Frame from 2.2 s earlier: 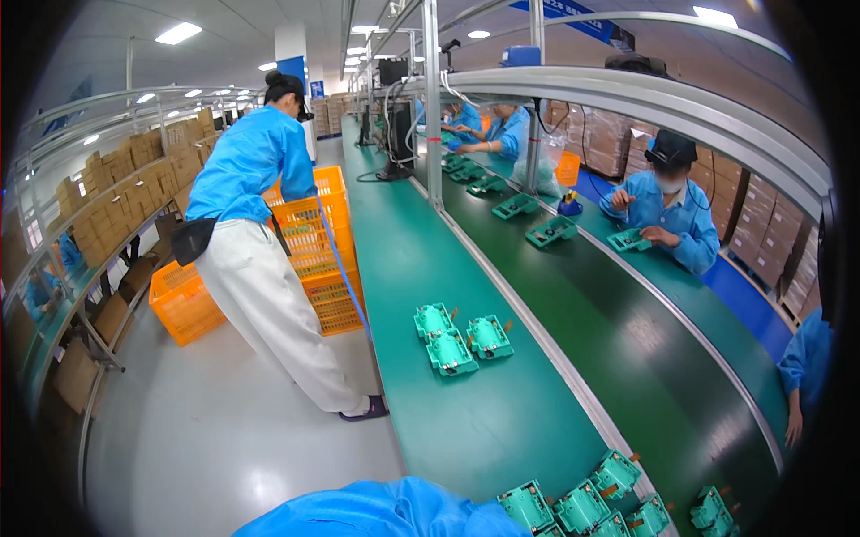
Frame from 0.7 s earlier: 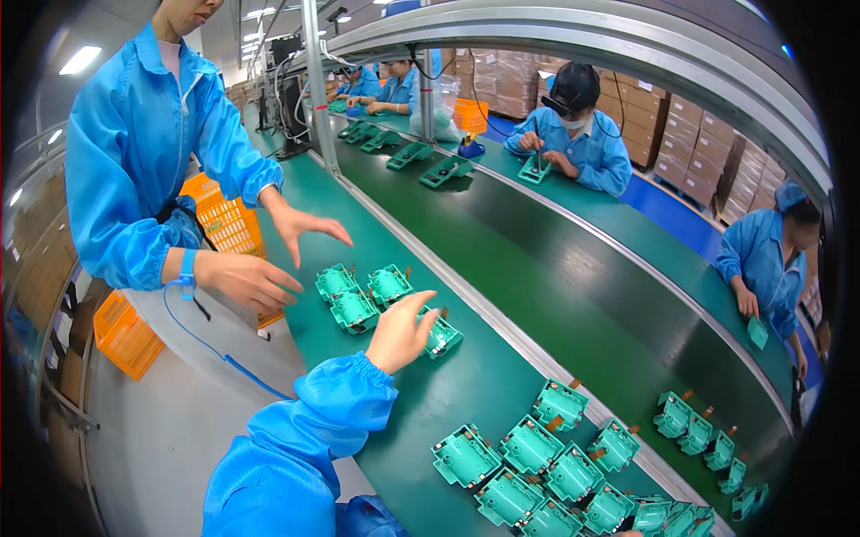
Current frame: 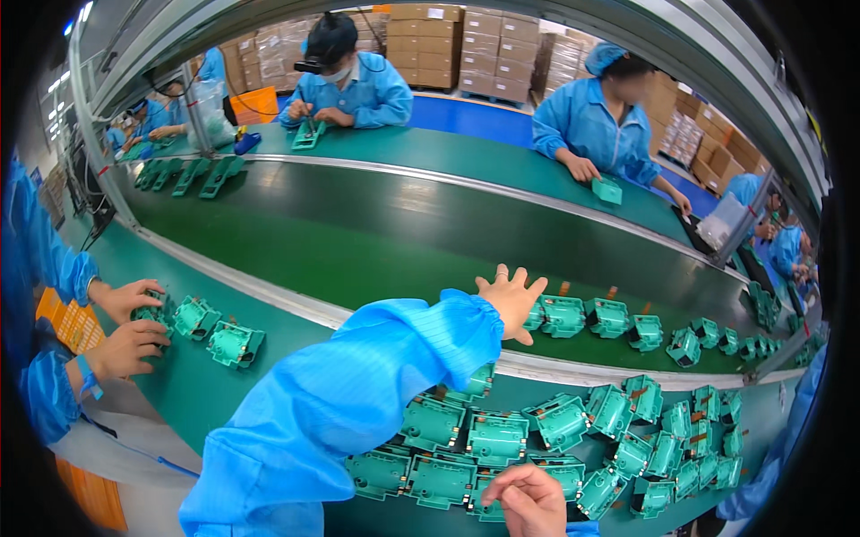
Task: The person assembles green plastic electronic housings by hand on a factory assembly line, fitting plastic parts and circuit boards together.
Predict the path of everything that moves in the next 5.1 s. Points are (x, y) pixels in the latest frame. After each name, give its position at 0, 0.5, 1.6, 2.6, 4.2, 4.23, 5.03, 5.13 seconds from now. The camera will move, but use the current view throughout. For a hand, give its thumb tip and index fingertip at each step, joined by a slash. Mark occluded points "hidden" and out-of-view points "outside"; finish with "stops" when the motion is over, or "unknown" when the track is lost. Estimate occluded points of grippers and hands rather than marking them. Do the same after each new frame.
green plastic housing: (532, 315) (513, 300) (274, 378) (289, 396) stops
green plastic housing: (562, 317) (557, 314) (322, 354) stops
green plastic housing: (607, 318) (607, 318) (607, 318) (607, 318) (560, 310) (559, 310) outside outside
left hand: (527, 346)/(537, 282) (544, 335)/(530, 295) (322, 384)/(285, 358) (239, 364)/(210, 314) (546, 330)/(554, 287) (543, 327)/(552, 284) outside/(422, 521) outside/(432, 523)
right hand: (508, 488)/(499, 478) (496, 493)/(489, 483) (503, 490)/(496, 479) (499, 497)/(491, 488) (497, 491)/(490, 482) (499, 489)/(492, 479) (584, 445)/(577, 441) (583, 445)/(576, 441)

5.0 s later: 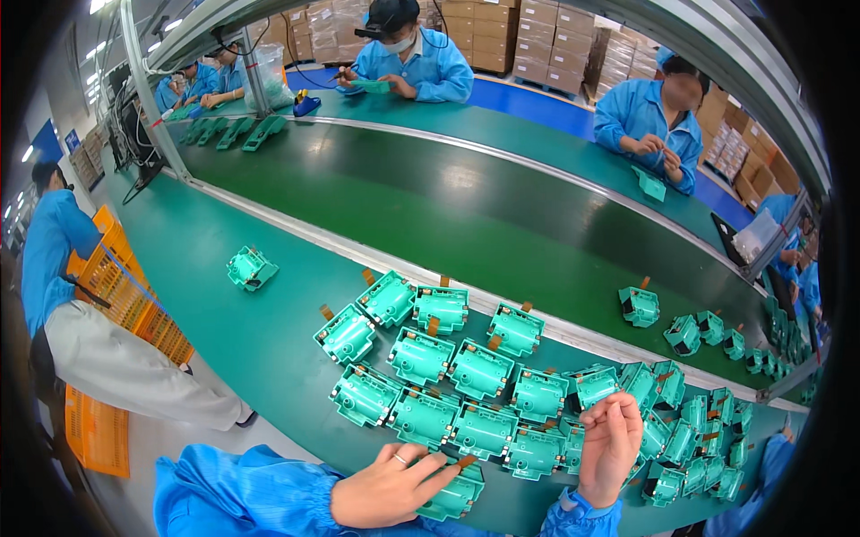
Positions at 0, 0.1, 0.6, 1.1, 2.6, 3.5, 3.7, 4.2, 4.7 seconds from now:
green plastic housing: (450, 491) (459, 492) (473, 482) stops
green plastic housing: (640, 306) (640, 306) (640, 306) (634, 306) hidden (579, 351) stops
green plastic housing: (683, 334) (683, 334) (683, 334) (683, 334) (678, 328) (569, 398) (567, 373) (546, 383) (531, 381)
left hand: (416, 513)/(460, 468) (429, 511)/(469, 472) (451, 485)/(495, 427) (618, 328)/(622, 286) (644, 339)/(674, 316) (488, 403)/(557, 361) (508, 410)/(512, 331) (495, 412)/(504, 353) (514, 450)/(496, 350)
right hand: (619, 404)/(613, 400) (619, 403)/(612, 400) (609, 423)/(604, 420) (521, 467)/(531, 458) (556, 453)/(566, 445) (575, 402)/(572, 361) (580, 399)/(585, 356) (561, 422)/(555, 381) (526, 437)/(539, 397)

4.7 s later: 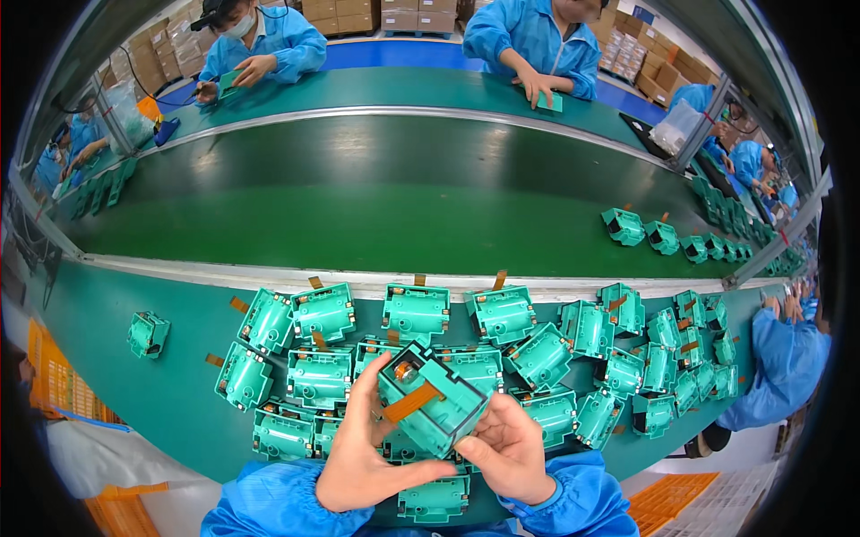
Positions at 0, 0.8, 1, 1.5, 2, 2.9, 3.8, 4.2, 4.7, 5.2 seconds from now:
green plastic housing: (433, 399) (412, 401) (415, 393) (426, 426) (426, 434) (167, 356) stops
green plastic housing: (623, 226) (623, 226) (623, 226) (623, 226) (623, 226) (623, 226) (596, 186) (476, 332) (452, 391) (436, 399)
left hand: (452, 467)/(391, 354) (400, 444)/(398, 361) (356, 408)/(418, 371) (352, 420)/(428, 408) (321, 435)/(411, 409) (208, 289)/(187, 244) (567, 201)/(568, 165) (420, 379)/(432, 257) (409, 446)/(397, 341) (393, 439)/(385, 351)
right hand: (464, 443)/(467, 389) (479, 440)/(474, 405) (465, 459)/(467, 428) (498, 434)/(498, 375) (503, 422)/(487, 380) (477, 442)/(467, 432) (476, 436)/(481, 424) (536, 392)/(531, 333) (492, 408)/(496, 338) (472, 434)/(488, 347)

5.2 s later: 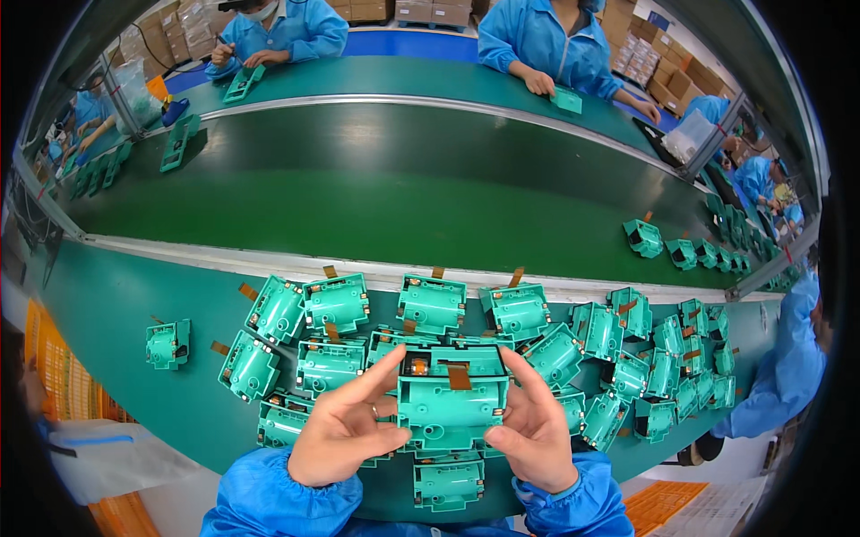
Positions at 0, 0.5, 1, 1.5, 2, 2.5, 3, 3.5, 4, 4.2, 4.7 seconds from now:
green plastic housing: (453, 399) (457, 407) (456, 403) (446, 392) (441, 408) (165, 394) (184, 347) hidden hidden hidden hidden
green plastic housing: (642, 238) (642, 238) (642, 238) (642, 238) (642, 238) (642, 238) (642, 238) (642, 238) (642, 238) (628, 231) (731, 252)
left hand: (406, 439)/(401, 347) (408, 450)/(406, 354) (408, 430)/(403, 348) (449, 458)/(388, 348) (434, 454)/(379, 367) (210, 403)/(153, 373) (214, 351)/(176, 332) (239, 231)/(235, 166) (600, 258)/(598, 198) (600, 252)/(586, 216) (571, 301)/(602, 176)
right hand: (486, 434)/(505, 347) (503, 431)/(505, 355) (492, 443)/(502, 360) (467, 453)/(496, 407) (500, 419)/(489, 402) (508, 418)/(502, 406) (498, 430)/(493, 425) (427, 465)/(418, 453) (495, 460)/(498, 451) (512, 440)/(515, 433) (548, 405)/(543, 386)

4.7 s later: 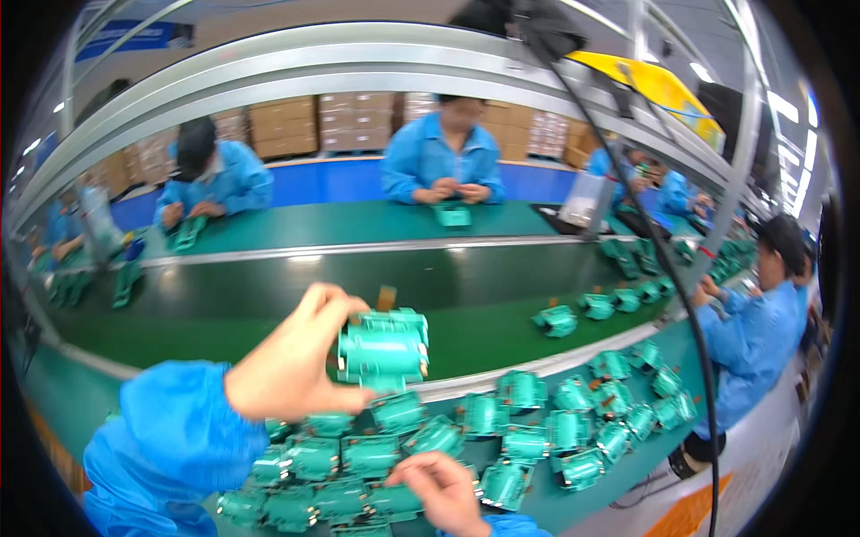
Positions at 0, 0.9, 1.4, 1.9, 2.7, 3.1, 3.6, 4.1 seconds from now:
green plastic housing: (207, 465) (207, 465) (207, 465) (207, 465) (207, 465) (207, 465) (161, 447) (308, 467)
green plastic housing: (383, 349) (307, 461) (301, 451) (293, 460) (155, 420) (131, 441) stops
left hand: (364, 395)/(364, 315) (320, 507)/(301, 441) (315, 508)/(279, 428) (254, 464)/(307, 453) (161, 444)/(142, 410) (151, 457)/(121, 432) (187, 472)/(143, 428) (308, 502)/(269, 431)
right hand: (403, 470)/(399, 458) (362, 461)/(344, 453) (351, 476)/(336, 453) (333, 506)/(358, 447) (349, 490)/(353, 458) (344, 497)/(339, 485) (339, 505)/(334, 492) (347, 481)/(354, 438)

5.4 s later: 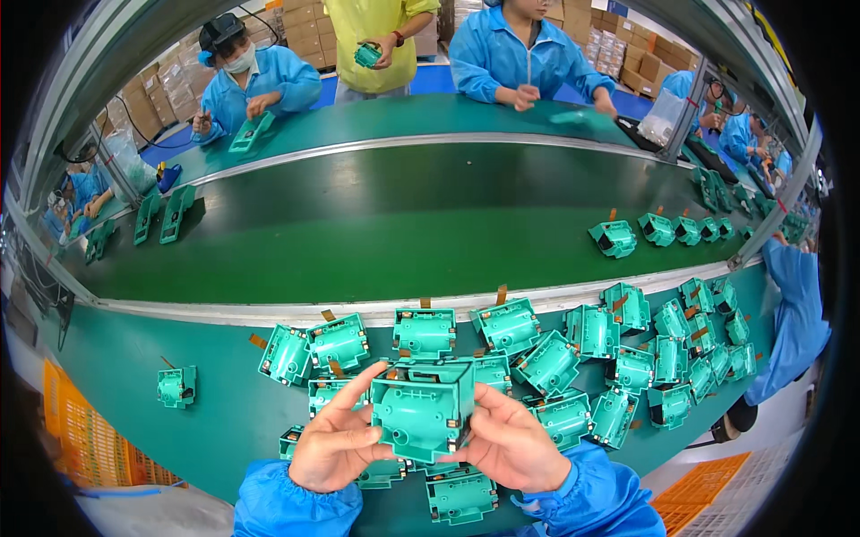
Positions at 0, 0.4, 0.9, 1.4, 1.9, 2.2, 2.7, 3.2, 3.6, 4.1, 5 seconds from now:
green plastic housing: (422, 409) (423, 405) (339, 407) (218, 399) (181, 389) (181, 389) (181, 389) hidden hidden hidden hidden
green plastic housing: (286, 354) (286, 354) (286, 354) (286, 354) (286, 354) (286, 354) (286, 354) (286, 354) (286, 354) (286, 354) (254, 350)
green plastic housing: hidden hidden hidden hidden hidden hidden (214, 318) (131, 295) hidden hidden hidden
left hand: (381, 437)/(379, 365) (393, 451)/(379, 363) (264, 408)/(344, 375) (233, 410)/(199, 384) (302, 383)/(250, 336) (304, 386)/(258, 342) (229, 334)/(184, 300) (150, 311)/(111, 277) unknown
right hand: (470, 422)/(448, 390) (455, 448)/(439, 412) (456, 457)/(453, 439) (456, 459)/(448, 453) (449, 464)/(442, 460) (447, 465)/(439, 460) (440, 464)/(436, 458) (438, 470)/(431, 460) (428, 474)/(421, 462) (441, 480)/(434, 473) (444, 460)/(436, 455)

